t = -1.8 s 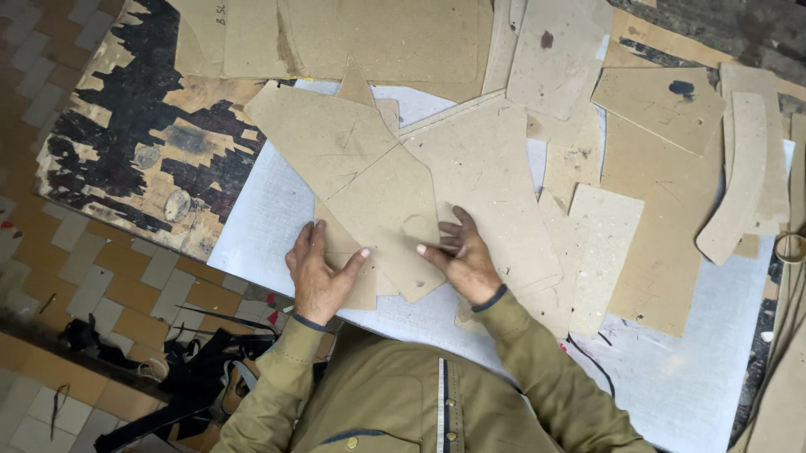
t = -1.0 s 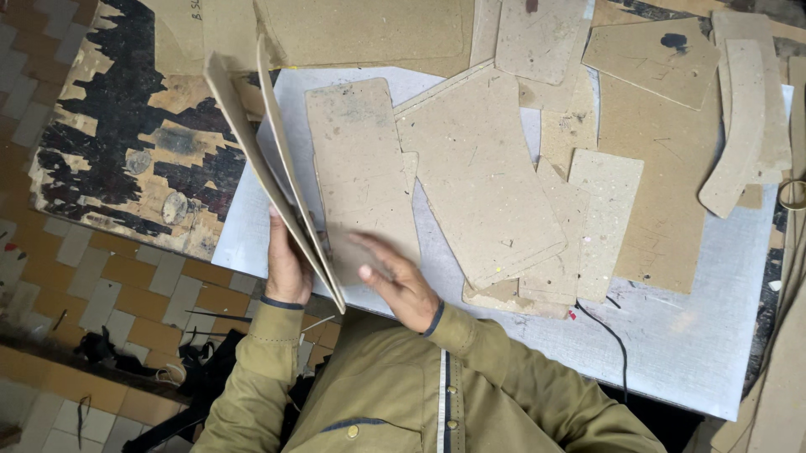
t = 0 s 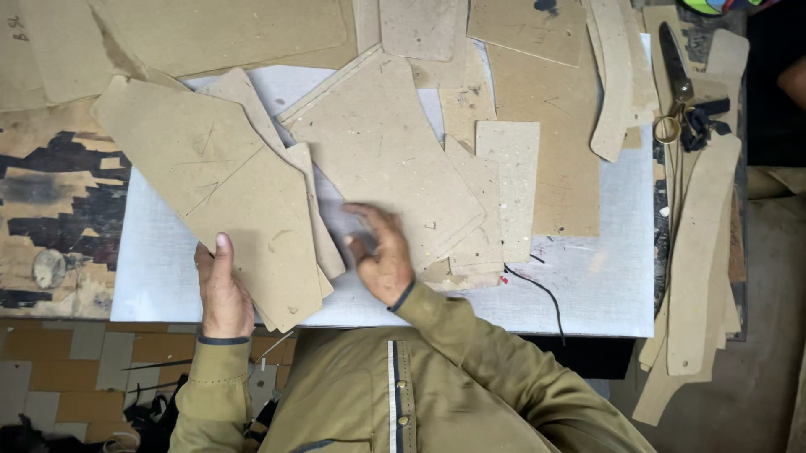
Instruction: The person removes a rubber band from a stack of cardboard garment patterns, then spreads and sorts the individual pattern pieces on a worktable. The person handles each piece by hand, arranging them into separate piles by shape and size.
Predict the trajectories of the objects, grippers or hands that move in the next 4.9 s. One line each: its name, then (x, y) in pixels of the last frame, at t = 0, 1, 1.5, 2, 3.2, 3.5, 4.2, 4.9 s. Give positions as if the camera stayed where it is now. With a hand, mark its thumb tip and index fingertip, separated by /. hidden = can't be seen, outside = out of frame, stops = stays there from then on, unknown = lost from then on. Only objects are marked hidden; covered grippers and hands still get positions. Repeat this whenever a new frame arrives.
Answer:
large angular tan sleeve pattern: (220, 189) (116, 103) stops
long rectangular pattern with grey smudge: (242, 98) (264, 106) hidden hidden hidden hidden hidden hidden
small flared pattern with black stain and white edge: (312, 208) (301, 170) stops
large pale body panel pattern: (384, 157) (378, 179) (236, 130) (236, 193) (235, 181) stops
small pale pattern with pointed tip: (481, 208) (482, 206) (593, 183) (548, 152) (406, 185) (404, 186) (385, 120) (359, 23)
cream speckled tapered rectangular pattern: (513, 186) (513, 186) (513, 186) (513, 186) (508, 186) (530, 170) (437, 96) (448, 21)
narrow pale rectangular strip pattern: hidden (427, 253) (427, 253) (427, 253) (427, 253) (427, 253) (427, 253) (409, 194)
left hand: (220, 242)/(216, 221) (326, 282)/(353, 264) (208, 253)/(202, 242) (248, 322)/(257, 287) (411, 217)/(403, 182) (403, 201)/(396, 176) (413, 98)/(375, 44) (386, 184)/(365, 113)
right hand: (353, 239)/(351, 204) (449, 264)/(507, 213) (593, 245)/(573, 199) (507, 222)/(573, 184) (472, 250)/(545, 212) (527, 230)/(529, 210) (473, 256)/(486, 270) (471, 256)/(486, 268)

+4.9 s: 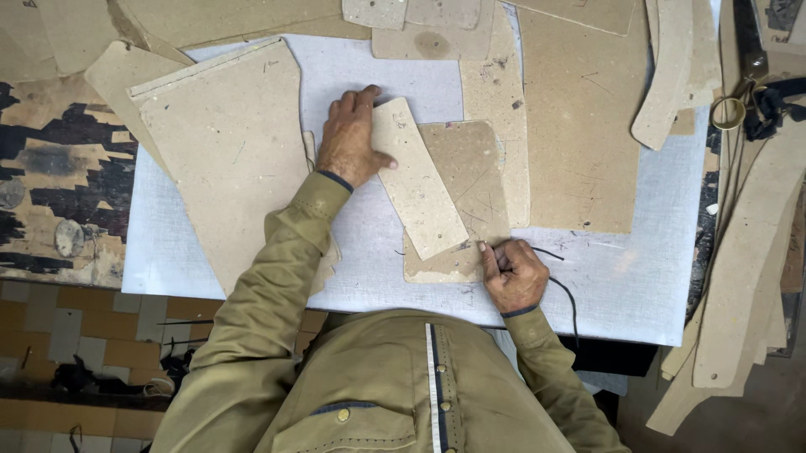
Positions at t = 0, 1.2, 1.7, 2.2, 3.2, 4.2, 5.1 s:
large angular tan sleeve pattern: (116, 78) (116, 78) (116, 78) (116, 78) (116, 78) (99, 86) (200, 179)
large pale body panel pattern: (229, 157) (229, 157) (229, 157) (229, 157) (237, 167) (216, 180) (131, 166)
narrow pale rectangular strip pattern: (417, 179) outside stops
brown pocket pattern with worn edge: (463, 195) (463, 195) (455, 205) (460, 206) (426, 118) stops
right hand: (482, 246)/(497, 260) (511, 194)/(531, 176) (483, 249)/(525, 227) (486, 266)/(503, 235) (460, 286)/(448, 214) (302, 265)/(308, 216) (252, 272)/(284, 206)

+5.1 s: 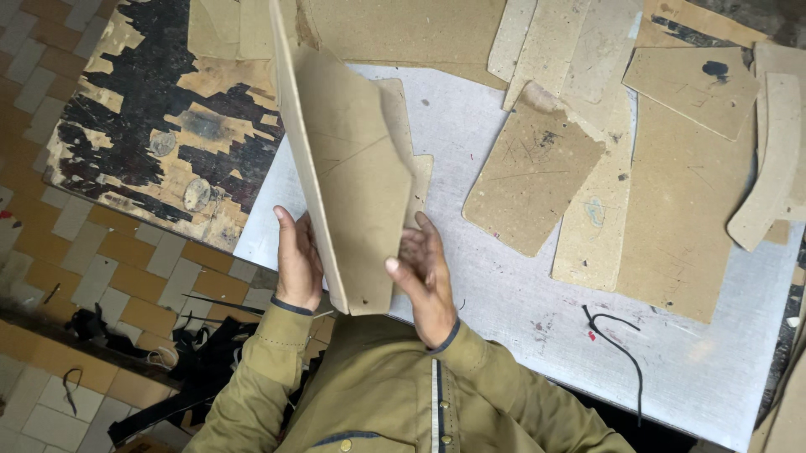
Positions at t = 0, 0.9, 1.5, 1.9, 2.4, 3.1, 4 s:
large angular tan sleeve pattern: (353, 176) (285, 197) (342, 181) (332, 85) (448, 299) (410, 262) (404, 183)
curved pointed pattern marked LB: hidden (355, 184) (352, 163) (359, 334) (607, 230) (632, 243) (632, 243)
long rectangular pattern with grey smudge: (395, 113) (395, 113) (390, 177) (530, 185) (691, 195) (739, 225) (525, 247)
small flared pattern with black stain and white edge: (421, 182) (421, 182) (425, 179) (424, 166) (709, 233) (678, 279) (663, 264)
large pale body panel pattern: (302, 151) (222, 128) (322, 188) (367, 192) (488, 156) (435, 142) (463, 144)
left hand: (279, 216)/(327, 208) (273, 232)/(319, 213) (272, 225)/(324, 217) (344, 246)/(323, 220) (443, 208)/(425, 166) (397, 189)/(375, 143) (422, 188)/(411, 151)
right hand: (382, 269)/(407, 217) (378, 258)/(393, 228) (399, 260)/(431, 229) (404, 267)/(410, 237) (639, 308)/(657, 286) (757, 335)/(777, 329) (626, 304)/(646, 300)

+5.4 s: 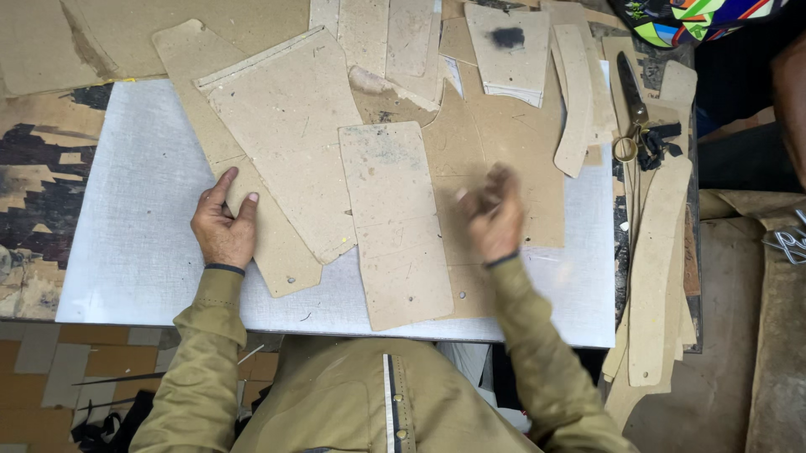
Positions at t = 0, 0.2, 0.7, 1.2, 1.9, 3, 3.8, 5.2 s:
large angular tan sleeve pattern: (233, 157) (233, 160) (191, 170) (158, 141) stops
curved pointed pattern marked LB: (463, 182) (460, 197) (531, 157) (292, 190) (434, 181) (414, 159) (409, 164) (407, 152)
long rectangular pattern with grey smudge: (395, 224) (395, 224) (395, 224) (395, 224) (379, 233) (234, 265) (225, 259) (402, 278)
left hand: (255, 197)/(236, 167) (256, 195)/(235, 165) (236, 198)/(182, 172) (247, 226)/(224, 193) (397, 219)/(333, 163) (203, 237)/(152, 203) (190, 241)/(140, 213) (315, 350)/(301, 324)
right hand: (482, 187)/(505, 156) (437, 265)/(494, 225) (529, 226)/(544, 208) (364, 240)/(368, 206) (453, 268)/(454, 238) (466, 223)/(462, 193) (463, 229)/(489, 211) (486, 244)/(483, 215)

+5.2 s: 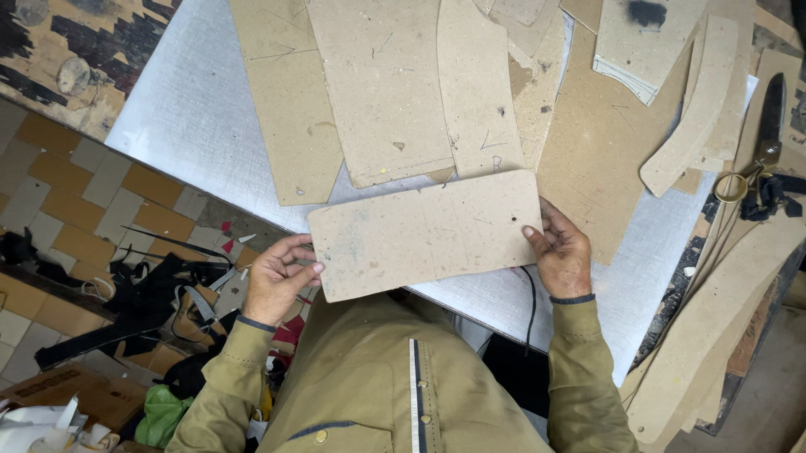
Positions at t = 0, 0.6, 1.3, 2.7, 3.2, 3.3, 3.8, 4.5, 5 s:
large angular tan sleeve pattern: (285, 76) (285, 76) (285, 76) (285, 76) (276, 41) (280, 51) outside outside outside
long rectangular pattern with grey smudge: (426, 234) (387, 223) (372, 225) (370, 221) (372, 218) (370, 219) (366, 221) (382, 211) (397, 210)
left hand: (317, 266)/(313, 237) (290, 256)/(272, 211) (276, 235)/(260, 200) (281, 216)/(253, 180) (317, 98)/(218, 55) (306, 89)/(231, 60) outside/(17, 2) outside outside
right hand: (524, 229)/(534, 198) (485, 218)/(490, 194) (449, 255)/(470, 208) (454, 234)/(462, 213) stops

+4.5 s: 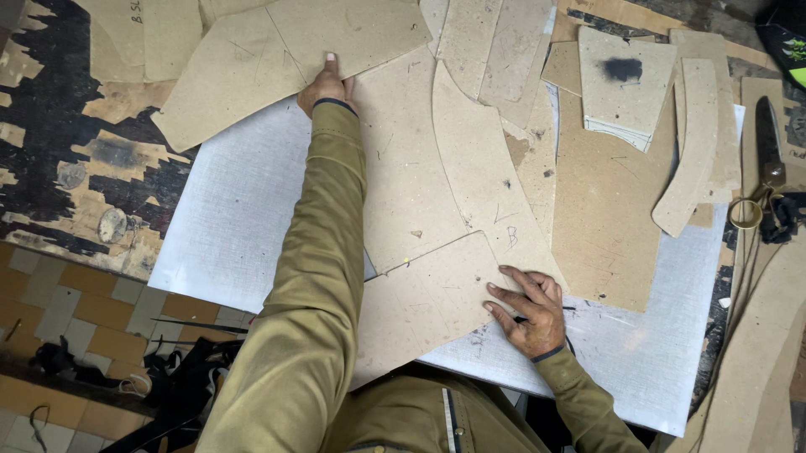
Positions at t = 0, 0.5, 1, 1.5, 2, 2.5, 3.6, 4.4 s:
long rectangular pattern with grey smudge: (416, 302) (430, 298) (435, 296) (439, 296) (445, 296) (444, 296) (405, 298) (405, 298)
small flared pattern with black stain and white edge: (622, 83) (622, 83) (622, 83) (622, 83) (622, 83) (622, 83) (628, 79) outside
left hand: (327, 40)/(331, 64) (336, 55)/(332, 89) (340, 56)/(331, 90) (341, 56)/(331, 89) (340, 58)/(329, 91) (341, 57)/(328, 90) outside/(548, 404) (439, 416)/(448, 343)
right hand: (487, 311)/(491, 288) (486, 311)/(491, 288) (486, 311)/(492, 288) (487, 310)/(493, 287) (487, 309)/(492, 287) (487, 309)/(492, 287) (606, 119)/(686, 103) (677, 10)/(669, 3)

